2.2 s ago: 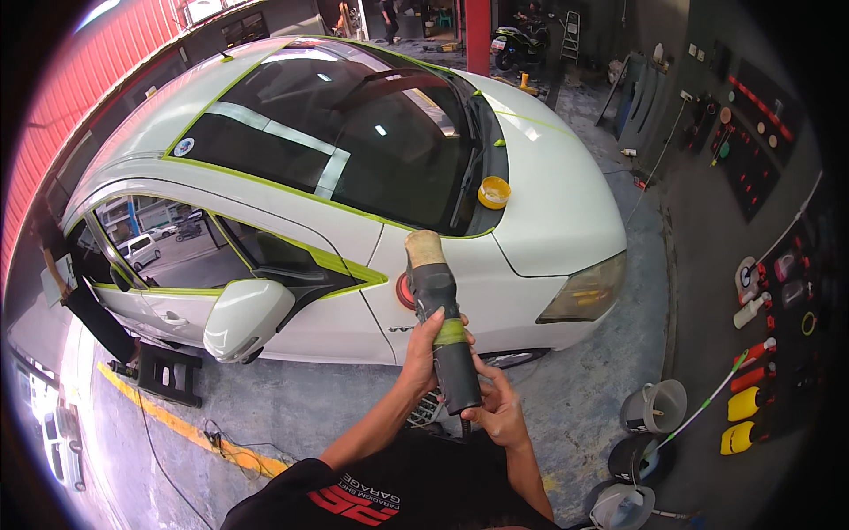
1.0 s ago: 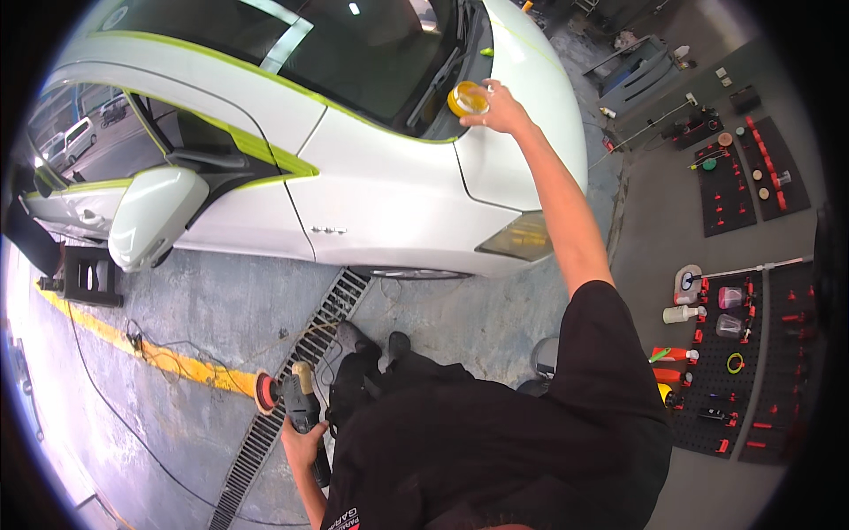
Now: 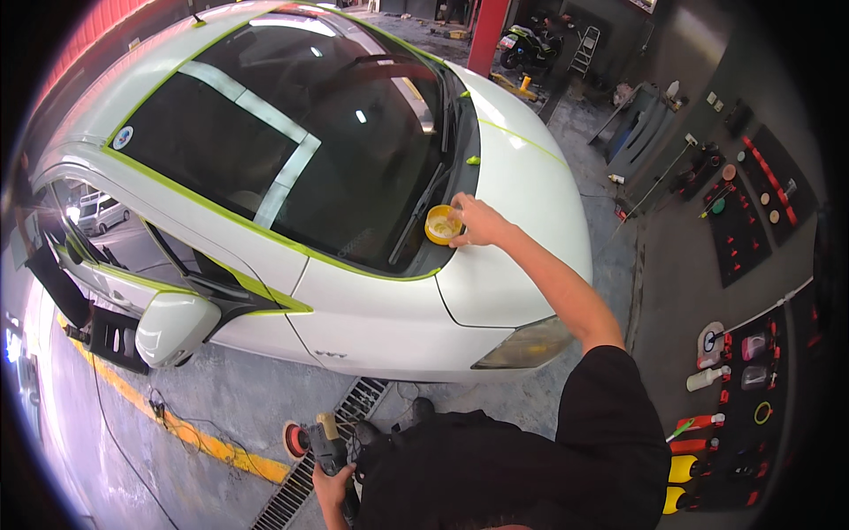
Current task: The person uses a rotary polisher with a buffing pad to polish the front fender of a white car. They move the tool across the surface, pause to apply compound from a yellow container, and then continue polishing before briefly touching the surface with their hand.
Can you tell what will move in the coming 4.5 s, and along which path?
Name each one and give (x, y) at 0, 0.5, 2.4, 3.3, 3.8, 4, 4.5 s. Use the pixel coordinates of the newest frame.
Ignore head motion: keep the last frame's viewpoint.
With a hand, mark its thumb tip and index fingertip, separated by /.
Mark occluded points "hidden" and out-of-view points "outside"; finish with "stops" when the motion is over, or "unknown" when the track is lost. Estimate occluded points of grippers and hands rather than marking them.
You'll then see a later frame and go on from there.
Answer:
black rotary polisher with red buffing pad: (328, 450) (330, 452) (280, 449) (331, 446) (390, 415) (416, 410) (441, 393)
left hand: (351, 466)/(333, 459) (347, 468)/(329, 464) (292, 471)/(275, 458) (316, 475)/(336, 445) (378, 435)/(385, 406) (396, 424)/(405, 402) (414, 424)/(420, 390)
right hand: (453, 245)/(450, 220) (420, 346)/(418, 323) (333, 379)/(343, 347) (358, 412)/(358, 400) (401, 437)/(404, 424) (371, 452)/(385, 428) (388, 436)/(403, 412)

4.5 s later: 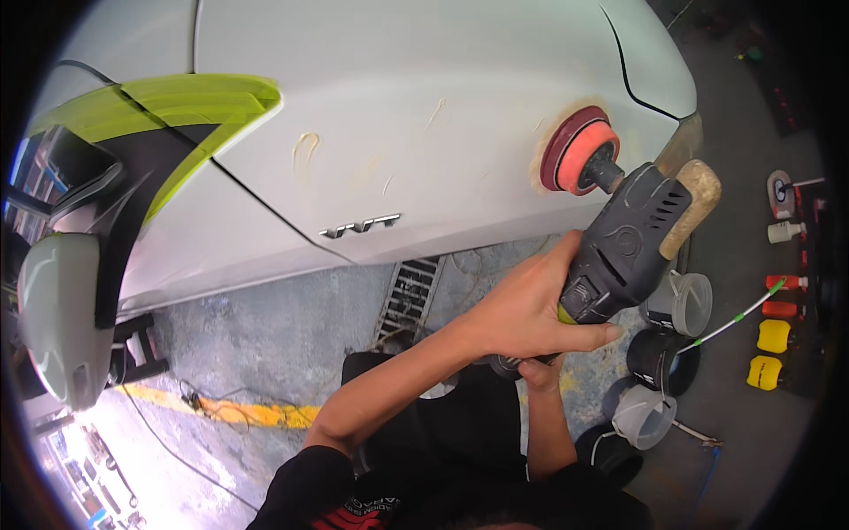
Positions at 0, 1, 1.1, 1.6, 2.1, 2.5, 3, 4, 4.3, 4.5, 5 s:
black rotary polisher with red buffing pad: (617, 252) (366, 271) (424, 247) (440, 250) (526, 232) (416, 259) (528, 247) (516, 252) (346, 275) (307, 287) (524, 246)
left hand: (609, 336)/(581, 255) (377, 292)/(399, 215) (440, 269)/(453, 214) (458, 264)/(458, 216) (547, 261)/(530, 228) (435, 283)/(437, 242) (541, 289)/(529, 253) (520, 298)/(513, 254) (368, 311)/(372, 246) (332, 324)/(331, 242) (519, 302)/(506, 255)
right hand: (522, 365)/(529, 308) (415, 309)/(383, 260) (456, 295)/(424, 255) (454, 303)/(411, 275) (531, 276)/(481, 255) (429, 314)/(398, 271) (518, 293)/(475, 267) (498, 303)/(453, 270) (375, 331)/(355, 269) (351, 332)/(332, 271) (488, 291)/(442, 254)

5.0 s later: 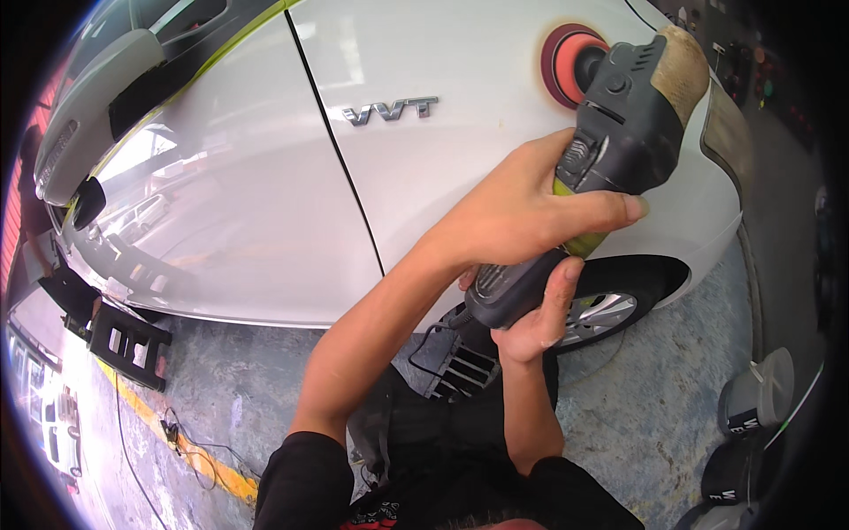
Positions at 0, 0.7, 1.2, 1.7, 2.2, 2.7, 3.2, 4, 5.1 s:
black rotary polisher with red buffing pad: (613, 148) (306, 157) (317, 157) (446, 147) (460, 132) (486, 111) (508, 96) (451, 70) (438, 80)
left hand: (630, 211)/(595, 185) (300, 185)/(351, 154) (321, 192)/(361, 149) (458, 196)/(455, 172) (476, 163)/(488, 159) (522, 141)/(514, 110) (541, 128)/(531, 90) (478, 67)/(484, 53) (454, 36)/(476, 86)
right hand: (575, 267)/(506, 228) (302, 275)/(344, 200) (320, 274)/(349, 203) (414, 272)/(433, 193) (467, 259)/(478, 195) (535, 229)/(537, 166) (557, 219)/(564, 148) (529, 159)/(541, 125) (476, 151)/(428, 177)

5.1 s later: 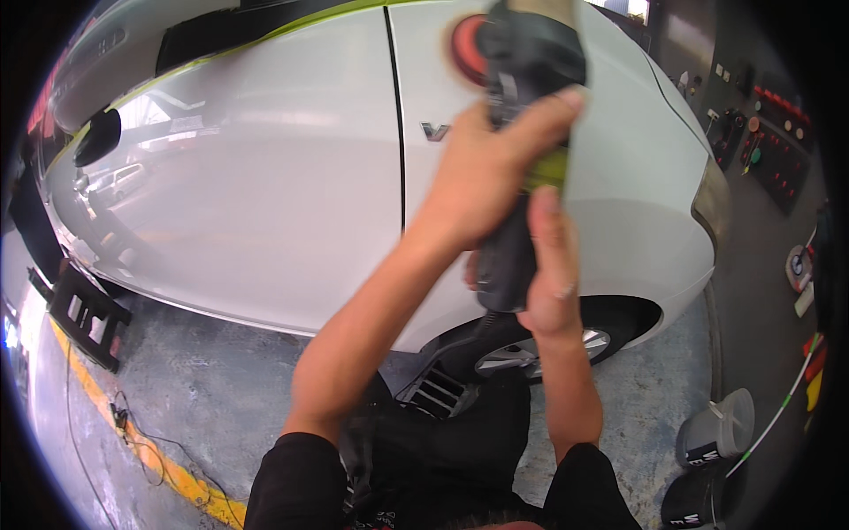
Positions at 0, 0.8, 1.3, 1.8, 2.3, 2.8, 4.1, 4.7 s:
black rotary polisher with red buffing pad: (531, 126) (399, 115) (503, 107) (401, 94) (592, 143) (399, 93) (436, 139) (588, 189)
left hand: (568, 100)/(550, 138) (392, 64)/(428, 98) (531, 62)/(519, 115) (397, 42)/(433, 84) (635, 131)/(590, 164) (393, 47)/(428, 87) (403, 106)/(460, 132) (635, 206)/(600, 199)
right hand: (553, 192)/(491, 203) (433, 203)/(407, 183) (519, 182)/(466, 175) (439, 172)/(404, 171) (593, 219)/(526, 207) (429, 175)/(396, 166) (479, 235)/(446, 214) (588, 279)/(530, 260)

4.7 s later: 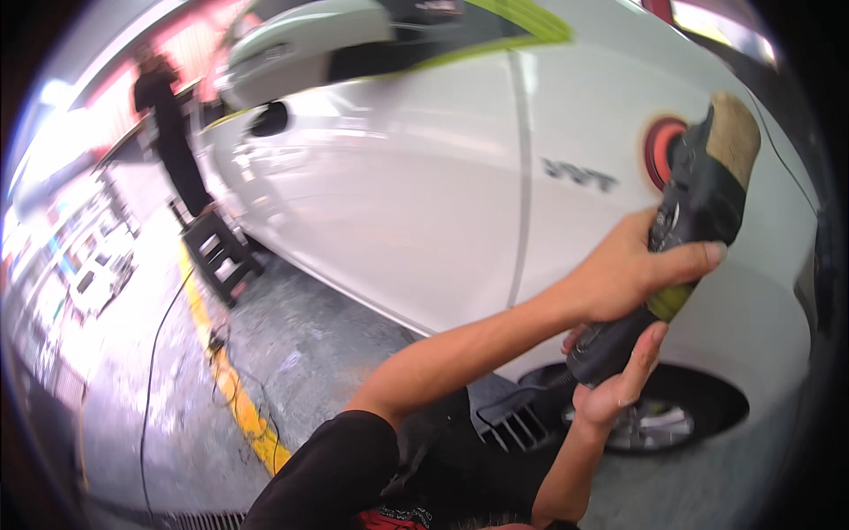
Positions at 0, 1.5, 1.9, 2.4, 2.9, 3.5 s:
black rotary polisher with red buffing pad: (683, 232) (543, 160) (738, 242) (598, 171) (673, 213) (567, 184)
left hand: (717, 250)/(697, 246) (568, 167)/(570, 188) (746, 294)/(726, 261) (624, 189)/(617, 189) (637, 192)/(650, 214) (529, 223)/(518, 203)
right hand: (669, 326)/(624, 298) (505, 275)/(529, 237) (656, 330)/(647, 300) (535, 268)/(546, 245) (601, 311)/(608, 270) (513, 274)/(545, 241)

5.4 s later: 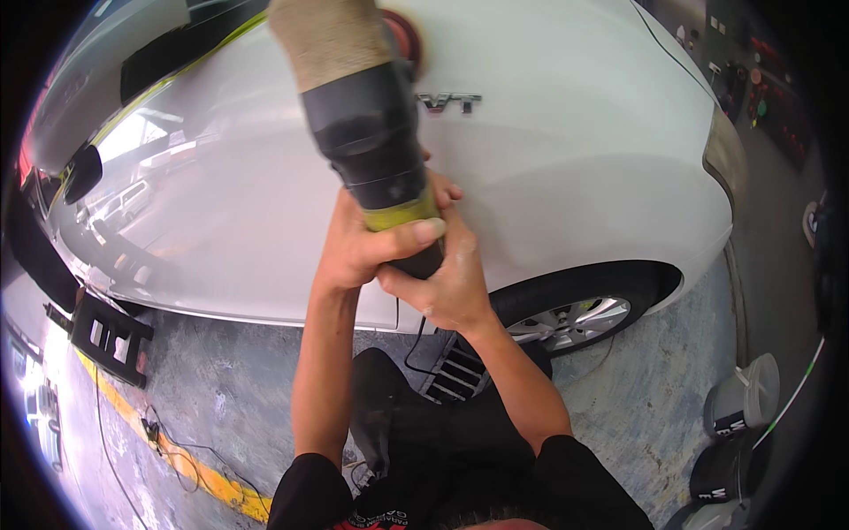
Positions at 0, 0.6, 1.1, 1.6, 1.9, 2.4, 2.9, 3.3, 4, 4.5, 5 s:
black rotary polisher with red buffing pad: (375, 148) (630, 174) (523, 231) (552, 193) (556, 194) (526, 205) (581, 199) (662, 204) (578, 148) (635, 142) (439, 76)
left hand: (436, 229)/(431, 159) (659, 250)/(631, 199) (589, 283)/(564, 223) (608, 252)/(571, 200) (608, 255)/(575, 202) (597, 259)/(557, 203) (640, 261)/(603, 217) (693, 242)/(655, 215) (619, 167)/(590, 165) (676, 149)/(639, 161) (415, 60)/(453, 66)
right hand: (384, 270)/(406, 201) (580, 275)/(578, 244) (549, 359)/(546, 287) (560, 341)/(546, 269) (556, 338)/(544, 264) (548, 345)/(535, 268) (594, 330)/(571, 264) (654, 293)/(605, 265) (611, 262)/(562, 222) (651, 229)/(584, 203) (493, 183)/(459, 172)

